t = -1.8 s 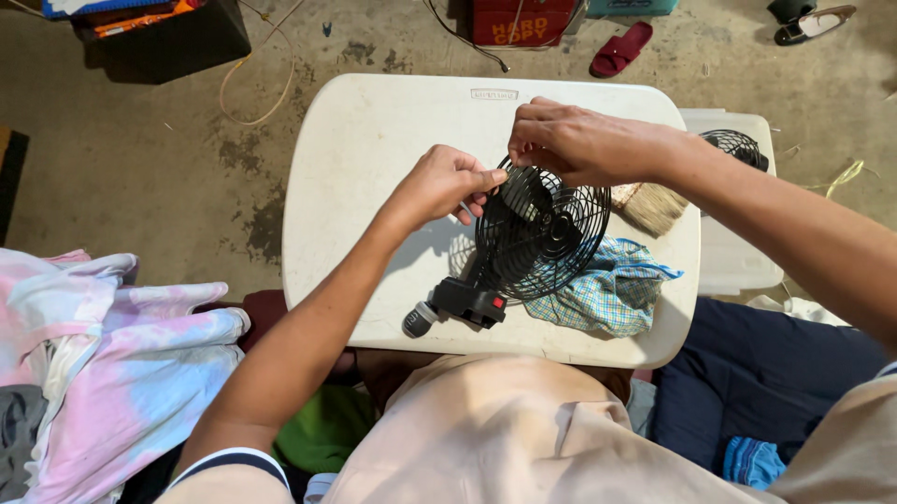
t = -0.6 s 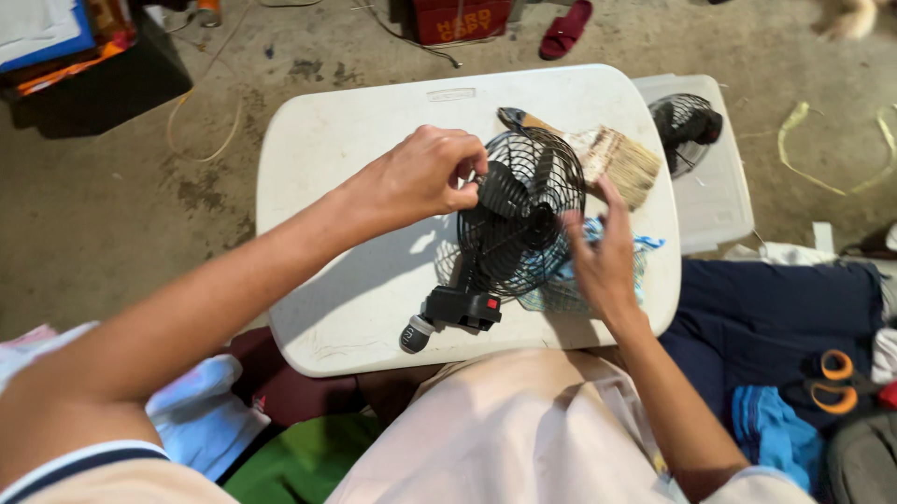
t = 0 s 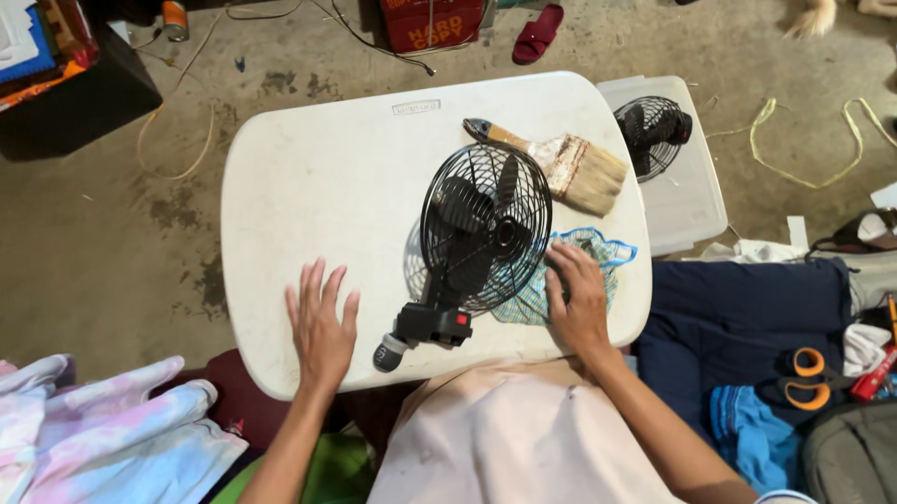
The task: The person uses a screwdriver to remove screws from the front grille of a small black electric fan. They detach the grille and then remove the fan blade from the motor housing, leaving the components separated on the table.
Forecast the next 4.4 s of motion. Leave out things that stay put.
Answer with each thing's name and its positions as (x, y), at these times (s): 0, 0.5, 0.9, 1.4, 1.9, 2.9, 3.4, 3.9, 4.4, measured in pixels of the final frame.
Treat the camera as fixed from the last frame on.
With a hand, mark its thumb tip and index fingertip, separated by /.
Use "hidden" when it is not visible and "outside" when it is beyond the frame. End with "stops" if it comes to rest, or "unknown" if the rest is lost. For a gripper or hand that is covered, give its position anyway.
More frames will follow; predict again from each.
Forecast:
small black electric fan: (479, 235) (479, 235) (479, 235) (474, 238) (446, 214) (449, 233) (446, 248) (442, 253) (437, 277)
stubby black and gray screwdriver: (390, 351) (390, 351) (390, 351) hidden hidden (326, 335) (405, 207) (478, 142) (488, 153)
small metal grille clip: hidden hidden hidden hidden (534, 214) hidden hidden hidden (475, 199)
left hand: (356, 293)/(340, 268) (361, 313)/(345, 280) (357, 308)/(343, 275) (466, 328)/(422, 267) (441, 296)/(438, 270) (340, 335)/(327, 314) (420, 230)/(430, 188) (478, 167)/(494, 126) (476, 180)/(502, 155)
right hand: (551, 273)/(551, 252) (554, 279)/(549, 263) (551, 282)/(548, 266) (543, 279)/(543, 260) (564, 250)/(555, 235) (500, 229)/(516, 167) (494, 228)/(495, 166) (487, 217)/(491, 172) (466, 235)/(451, 179)

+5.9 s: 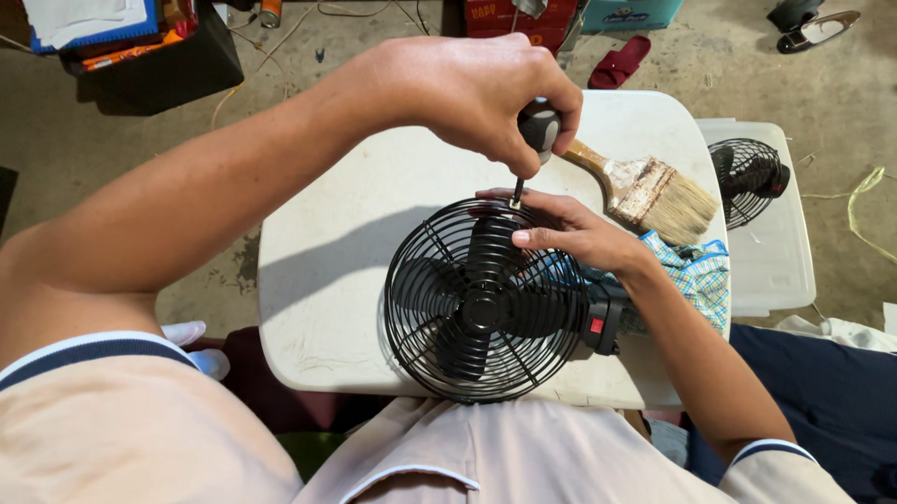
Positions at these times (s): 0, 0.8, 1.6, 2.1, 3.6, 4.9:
small black electric fan: (486, 302) (486, 304) (484, 304) (479, 304) (471, 311) (467, 308)
stubby black and gray screwdriver: (537, 137) (541, 165) (548, 166) (527, 156) (523, 159) (520, 152)
small metal grille clip: (514, 204) (513, 205) (510, 205) (507, 206) (500, 214) (494, 209)
left hand: (521, 169)/(542, 147) (516, 171)/(555, 185) (524, 173)/(575, 181) (591, 158)/(532, 99) (556, 152)/(506, 124) (553, 146)/(512, 116)
right hand: (514, 239)/(482, 199) (511, 241)/(482, 201) (507, 243)/(476, 202) (519, 215)/(495, 183) (518, 202)/(520, 203) (499, 201)/(501, 126)

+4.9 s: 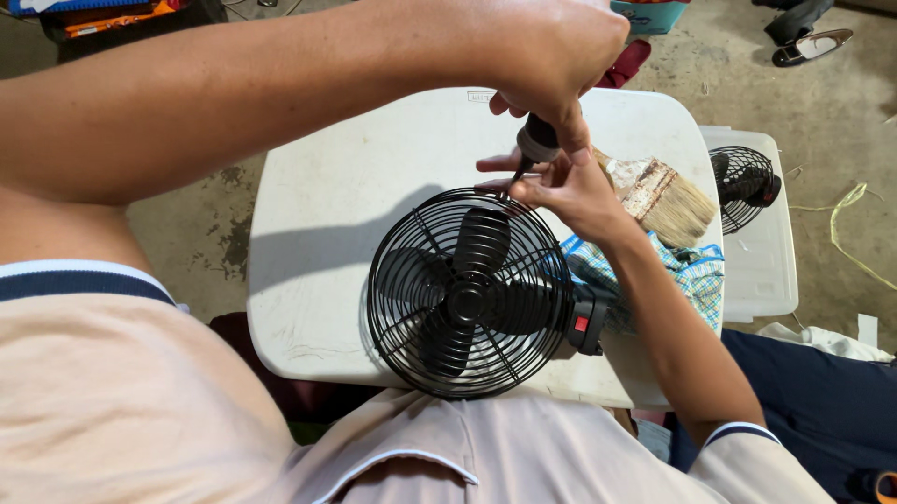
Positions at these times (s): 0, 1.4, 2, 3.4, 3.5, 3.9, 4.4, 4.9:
stubby black and gray screwdriver: (537, 141) (541, 151) (541, 148) (545, 137) (545, 137) (534, 117) (476, 103) (454, 145)
tiny metal screw: hidden hidden hidden hidden hidden hidden (514, 164) (497, 160)
left hand: (570, 137)/(532, 104) (567, 177)/(536, 128) (560, 174)/(537, 130) (551, 147)/(544, 125) (551, 148)/(550, 122) (548, 130)/(535, 113) (473, 85)/(481, 88) (449, 158)/(443, 131)
right hand: (511, 189)/(518, 114) (512, 196)/(513, 143) (507, 192)/(506, 174) (508, 186)/(500, 195) (512, 188)/(494, 185) (533, 168)/(497, 185) (535, 178)/(504, 183) (540, 183)/(526, 172)

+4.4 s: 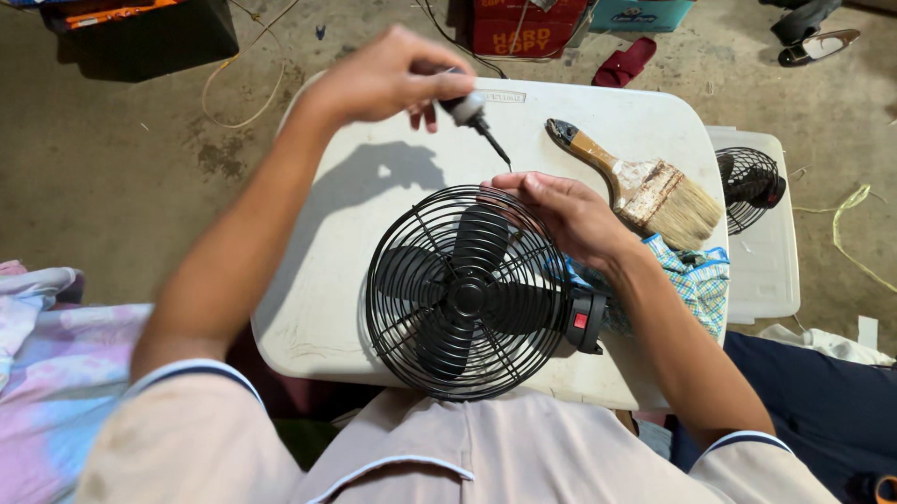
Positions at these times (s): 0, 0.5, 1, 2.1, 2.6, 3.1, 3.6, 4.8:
stubby black and gray screwdriver: (468, 111) (449, 148) (446, 149) (444, 188) (444, 188) hidden hidden hidden
small metal grille clip: hidden hidden hidden (549, 189) (549, 189) (549, 189) (547, 185) (563, 160)
small brass clip plate: hidden (516, 235) (516, 235) (516, 235) (539, 211) (561, 188) (555, 181) hidden
tiny metal screw: (510, 167) (493, 161) (493, 160) (523, 138) (496, 141) hidden hidden (560, 153)
left hand: (468, 87)/(475, 90) (444, 160)/(438, 133) (439, 159)/(432, 132) (518, 135)/(531, 130) (494, 141)/(492, 142) (523, 166)/(522, 167) (522, 183)/(525, 181) (557, 149)/(557, 157)
right hand: (532, 180)/(500, 186) (537, 185)/(522, 173) (527, 180)/(531, 169) (531, 136)/(533, 108) (535, 235)/(521, 222) (566, 187)/(557, 186) (561, 174)/(555, 180) (574, 169)/(564, 154)

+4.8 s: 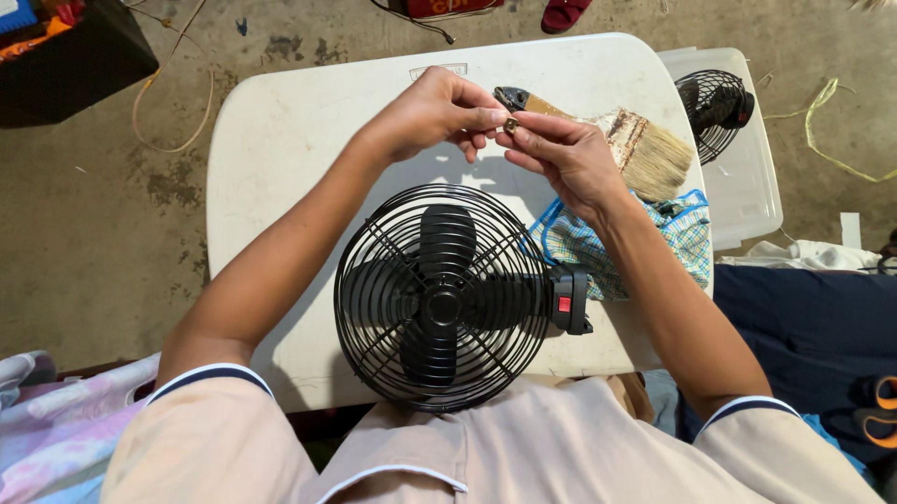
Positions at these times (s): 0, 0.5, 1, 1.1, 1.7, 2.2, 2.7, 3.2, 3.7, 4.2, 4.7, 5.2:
small metal grille clip: (510, 125) (493, 114) (490, 110) (492, 110) (510, 124) (513, 129) (509, 135) (515, 128) (512, 125) (506, 122) stops
tiny metal screw: (506, 118) (489, 105) (486, 106) (487, 102) (498, 114) (510, 126) (506, 132) (512, 127) hidden hidden hidden hidden
left hand: (502, 114)/(505, 122) (482, 105)/(484, 113) (482, 104)/(485, 114) (482, 99)/(485, 105) (469, 79)/(473, 66) (507, 136)/(509, 114) (500, 139)/(508, 116) (503, 132)/(504, 114) (500, 123)/(501, 107) (501, 108)/(512, 97) (485, 118)/(484, 74) (488, 110)/(463, 71)
right hand: (525, 132)/(513, 117) (503, 131)/(497, 102) (491, 125)/(492, 98) (492, 124)/(492, 95) (517, 130)/(521, 96) (516, 138)/(528, 120) (508, 146)/(523, 123) (522, 131)/(525, 122) (529, 110)/(522, 115) (520, 107)/(512, 110) (512, 113)/(509, 118) (513, 110)/(510, 115)

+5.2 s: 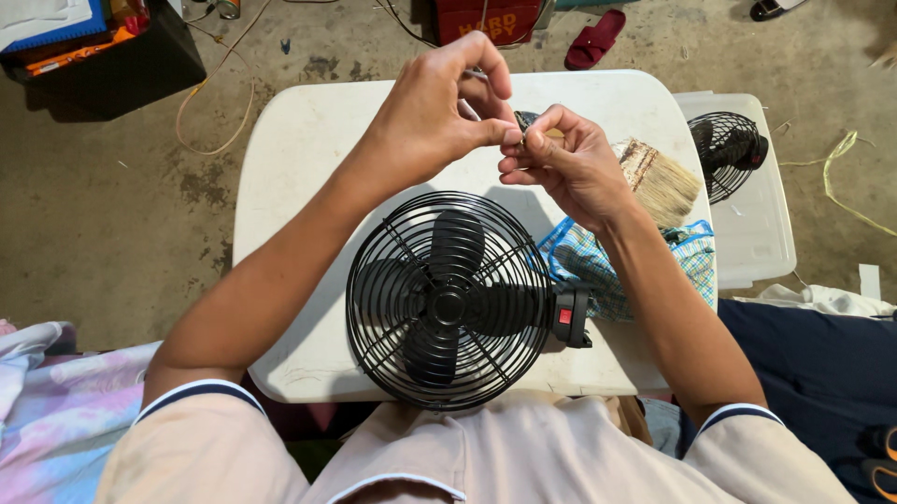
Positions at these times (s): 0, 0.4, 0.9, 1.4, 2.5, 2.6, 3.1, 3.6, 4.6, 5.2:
small metal grille clip: (524, 140) (527, 135) (525, 133) (524, 126) (531, 125) (528, 126) (519, 126) (511, 127) (500, 138) (498, 140)
left hand: (515, 129)/(495, 92) (516, 128)/(478, 97) (515, 125)/(470, 103) (514, 124)/(470, 109) (516, 131)/(513, 120) (515, 127)/(512, 115) (504, 124)/(504, 126) (500, 128)/(502, 123) (488, 132)/(491, 103) (484, 133)/(464, 92)
right hand: (537, 131)/(534, 136) (538, 132)/(536, 134) (540, 133)/(533, 127) (536, 132)/(523, 116) (534, 140)/(534, 116) (531, 141)/(535, 115) (520, 141)/(529, 110) (509, 139)/(518, 113) (504, 144)/(508, 121) (504, 147)/(505, 121)

